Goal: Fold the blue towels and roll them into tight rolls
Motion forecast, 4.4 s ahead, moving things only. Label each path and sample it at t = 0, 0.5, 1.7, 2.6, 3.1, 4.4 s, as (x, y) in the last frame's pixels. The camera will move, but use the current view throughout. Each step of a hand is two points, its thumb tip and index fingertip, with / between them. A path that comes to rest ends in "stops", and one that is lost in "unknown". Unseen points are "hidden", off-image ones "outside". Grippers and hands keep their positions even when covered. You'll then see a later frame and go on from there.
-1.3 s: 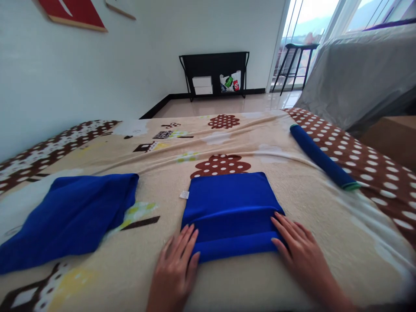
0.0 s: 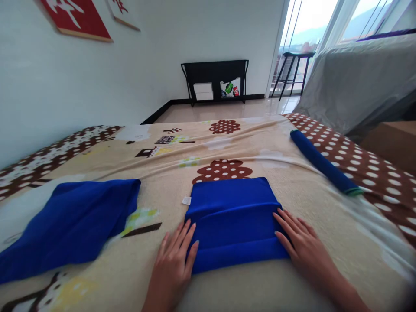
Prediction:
blue towel with white tag: (234, 223) (234, 221) (235, 233) stops
left hand: (195, 244)/(199, 224) (185, 279)/(201, 261) (198, 270)/(202, 248) (211, 256)/(214, 234) (211, 254)/(213, 232) (211, 209)/(218, 194)
right hand: (275, 235)/(272, 214) (300, 261)/(286, 245) (280, 256)/(279, 234) (263, 246)/(261, 224) (261, 246)/(257, 224) (250, 209)/(242, 193)

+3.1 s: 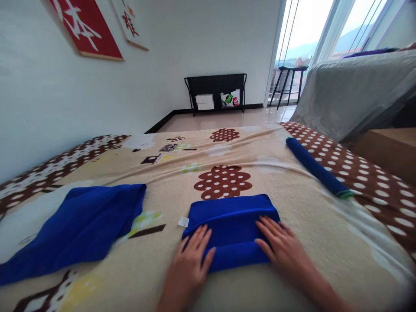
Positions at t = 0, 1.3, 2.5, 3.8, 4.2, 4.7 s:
blue towel with white tag: (233, 231) (234, 233) (234, 232) (232, 240) (232, 235) (232, 231)
left hand: (211, 254)/(214, 233) (212, 211)/(218, 198) (180, 269)/(196, 257) (193, 266)/(205, 250) (213, 259)/(223, 238) (227, 252)/(234, 231)
right hand: (258, 245)/(255, 225) (248, 212)/(240, 196) (292, 251)/(278, 246) (275, 254)/(261, 243) (260, 252)/(247, 232) (244, 248)/(240, 228)

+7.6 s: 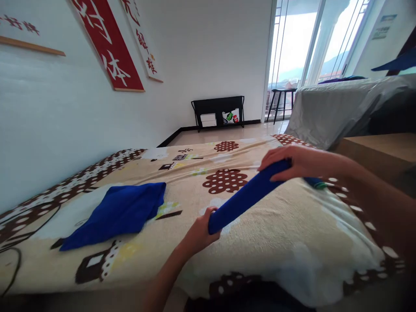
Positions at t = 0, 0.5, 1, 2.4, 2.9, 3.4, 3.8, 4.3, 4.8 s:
blue towel with white tag: (249, 194) (244, 200) (253, 197) (298, 159) (286, 152) (286, 162) stops
blue towel with white tag: (121, 211) (121, 211) (121, 211) (121, 211) (121, 211) (122, 207) (130, 209) (240, 190) (249, 199)
left hand: (218, 234)/(219, 215) (253, 238)/(248, 223) (259, 234)/(252, 216) (209, 216)/(207, 201) unknown
right hand: (272, 188)/(260, 179) (243, 183)/(232, 179) (256, 177)/(241, 172) (304, 137)/(297, 134) (290, 152)/(284, 150) (302, 183)/(292, 175) (290, 187)/(283, 178) (243, 180)/(238, 171) (258, 193)/(253, 178)

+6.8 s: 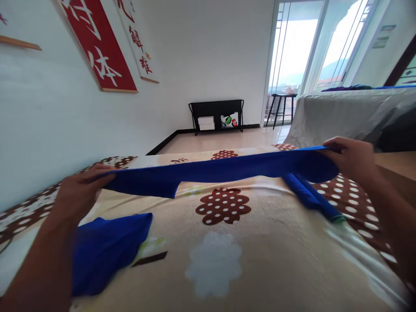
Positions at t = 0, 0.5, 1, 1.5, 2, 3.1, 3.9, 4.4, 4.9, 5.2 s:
blue towel with white tag: (222, 170) (232, 232) (232, 259) (233, 257) (232, 251) (231, 255) stops
blue towel: (104, 249) (104, 249) (104, 249) (81, 255) (69, 258) stops
left hand: (116, 180)/(117, 180) (128, 290)/(143, 278) (117, 294)/(132, 277) unknown
right hand: (320, 150)/(320, 148) (328, 245)/(318, 236) (349, 260)/(339, 254) (281, 207)/(282, 196) (281, 205)/(281, 194) (273, 209)/(269, 198) (367, 292)/(354, 264) unknown

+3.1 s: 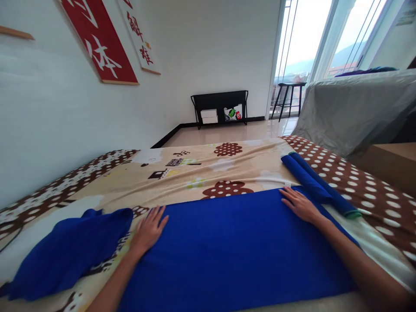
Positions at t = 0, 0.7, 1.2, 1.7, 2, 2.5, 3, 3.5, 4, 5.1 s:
left hand: (170, 218)/(169, 207) outside/(120, 287) unknown
right hand: (278, 201)/(274, 190) (383, 290)/(369, 260) unknown

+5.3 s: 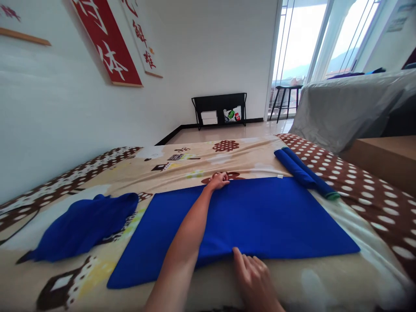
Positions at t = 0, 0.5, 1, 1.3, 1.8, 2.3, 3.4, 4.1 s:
blue towel with white tag: (230, 218) (230, 200) (216, 164) (210, 160) (200, 146) (202, 138) (200, 157) (213, 149)
left hand: (231, 179)/(229, 175) (182, 126)/(179, 128) (116, 80)/(109, 78) (102, 95)/(99, 82) (86, 81)/(78, 79) (72, 51)/(67, 61) (102, 96)/(93, 99) (163, 148)/(162, 147)
right hand: (245, 264)/(232, 249) (288, 146)/(288, 144) (295, 66)/(304, 64) (284, 79)/(289, 72) (280, 50)/(292, 55) (307, 17)/(310, 49) unknown

